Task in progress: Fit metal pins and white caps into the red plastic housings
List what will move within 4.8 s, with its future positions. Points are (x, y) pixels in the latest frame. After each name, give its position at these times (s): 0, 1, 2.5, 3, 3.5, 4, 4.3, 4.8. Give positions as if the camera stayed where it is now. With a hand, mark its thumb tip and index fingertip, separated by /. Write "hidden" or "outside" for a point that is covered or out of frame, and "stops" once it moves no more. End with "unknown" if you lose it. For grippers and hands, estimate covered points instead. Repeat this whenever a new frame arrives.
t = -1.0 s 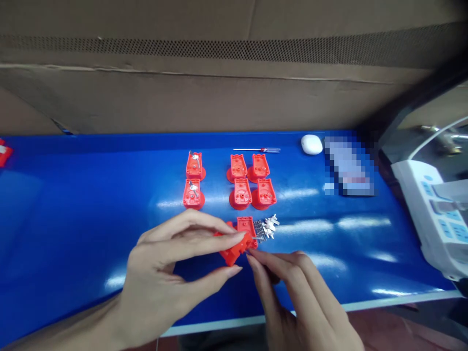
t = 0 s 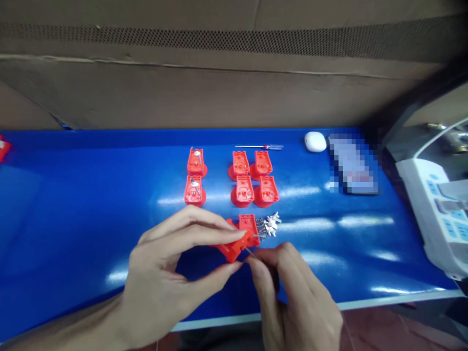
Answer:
red plastic housing: (231, 245) (230, 243) (245, 261) (238, 258) (222, 233) (222, 232) (219, 232) (217, 231)
thin metal spring pin: (249, 252) hidden (269, 292) (261, 277) (234, 241) (230, 237) (226, 238) (226, 238)
left hand: (232, 259)/(243, 242) (232, 258)/(238, 240) (243, 295)/(268, 236) (239, 285)/(253, 228) (228, 251)/(222, 223) (222, 244)/(223, 219) (219, 246)/(223, 216) (220, 245)/(223, 214)
right hand: (254, 262)/(249, 267) (253, 253)/(245, 259) (252, 282)/(259, 242) (254, 278)/(256, 231) (277, 246)/(279, 216) (257, 245)/(254, 214) (252, 246)/(251, 215) (291, 230)/(284, 214)

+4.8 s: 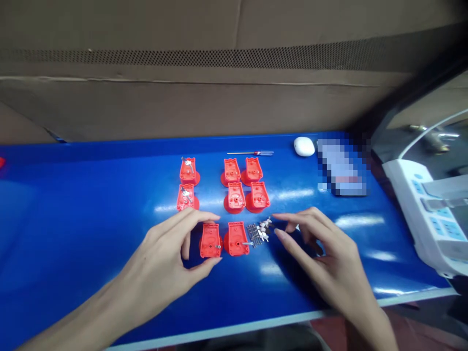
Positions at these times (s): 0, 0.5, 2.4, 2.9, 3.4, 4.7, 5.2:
small white cap: hidden hidden (253, 273) (248, 283) (242, 295) (239, 288) (258, 244)
left hand: (213, 253)/(215, 222) (213, 253)/(216, 221) (215, 286)/(228, 283) (198, 317)/(242, 287) (214, 287)/(232, 284) (224, 288)/(243, 287) (228, 283)/(238, 274)
right hand: (282, 236)/(275, 220) (275, 227)/(267, 219) (255, 277)/(252, 280) unknown

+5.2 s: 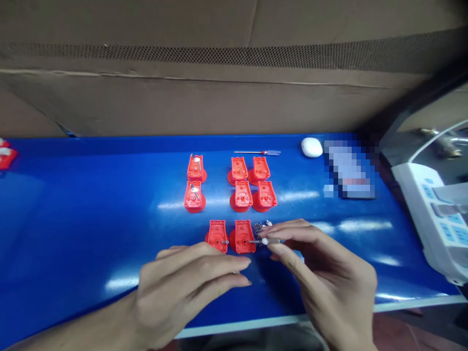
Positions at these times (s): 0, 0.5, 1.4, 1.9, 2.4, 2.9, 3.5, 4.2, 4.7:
small white cap: hidden hidden (245, 272) (241, 287) (252, 286) (267, 261) (236, 254) (230, 275) (246, 247)
left hand: (238, 278)/(247, 270) (238, 276)/(244, 272) (235, 276)/(253, 269) (238, 291)/(257, 277) (239, 286)/(254, 278) (227, 259)/(231, 241) (228, 253)/(239, 239) (224, 261)/(231, 271) (226, 251)/(235, 231)
right hand: (271, 246)/(271, 242) (268, 247)/(266, 242) (278, 255)/(278, 237) unknown

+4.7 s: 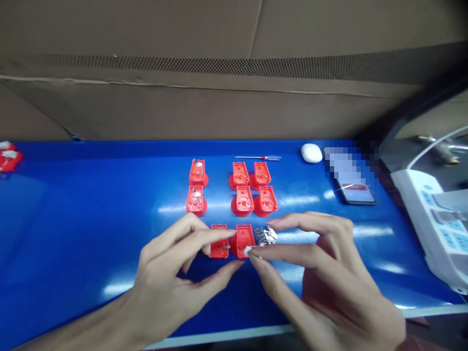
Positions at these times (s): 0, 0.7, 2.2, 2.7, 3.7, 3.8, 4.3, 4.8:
small white cap: (249, 252) (238, 269) (231, 248) stops
left hand: (229, 255)/(238, 236) (231, 256)/(231, 264) (222, 246)/(231, 251) (222, 247)/(231, 251) (221, 246)/(230, 250) (220, 246)/(231, 250) (221, 248)/(230, 252) (220, 247)/(232, 248)
right hand: (265, 255)/(258, 255) (251, 268)/(246, 268) (248, 245)/(240, 244) (248, 248)/(238, 245) (242, 248)/(234, 240) stops

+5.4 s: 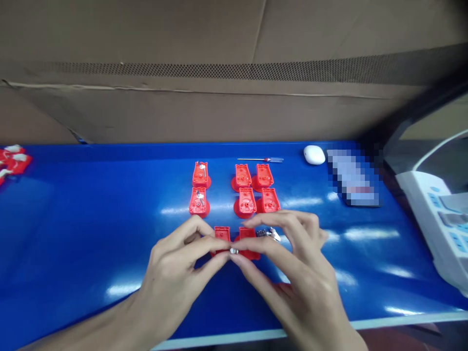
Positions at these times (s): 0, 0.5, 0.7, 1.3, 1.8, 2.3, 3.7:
left hand: (223, 249)/(233, 252) (223, 249)/(235, 250) (222, 248)/(233, 238) (221, 270)/(199, 233) (222, 264)/(195, 228) (222, 262)/(195, 229) unknown
right hand: (244, 252)/(237, 246) (243, 253)/(235, 242) (244, 255)/(237, 238) (298, 263)/(294, 248) (276, 245)/(268, 240) (272, 246)/(265, 242) unknown

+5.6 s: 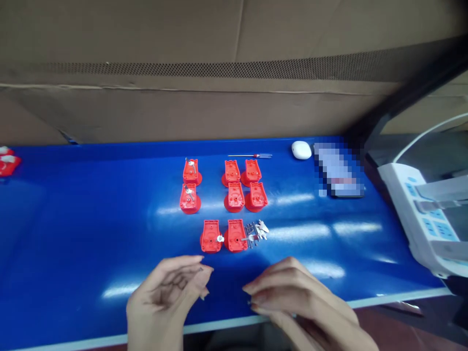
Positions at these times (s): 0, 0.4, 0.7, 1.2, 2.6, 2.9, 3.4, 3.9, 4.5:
left hand: (205, 270)/(196, 266) (203, 241)/(201, 237) (197, 245)/(207, 242) (200, 244)/(209, 240) (211, 250)/(209, 243) (210, 250)/(208, 244) (212, 248)/(208, 245) (212, 249)/(209, 245) (201, 261)/(209, 255)
right hand: (261, 303)/(254, 307) (253, 293)/(245, 297) (253, 288)/(247, 293) (252, 289)/(251, 286) (259, 250)/(241, 240) (254, 250)/(239, 239) (254, 249)/(239, 238) (248, 248)/(238, 240) (259, 261)/(245, 249)

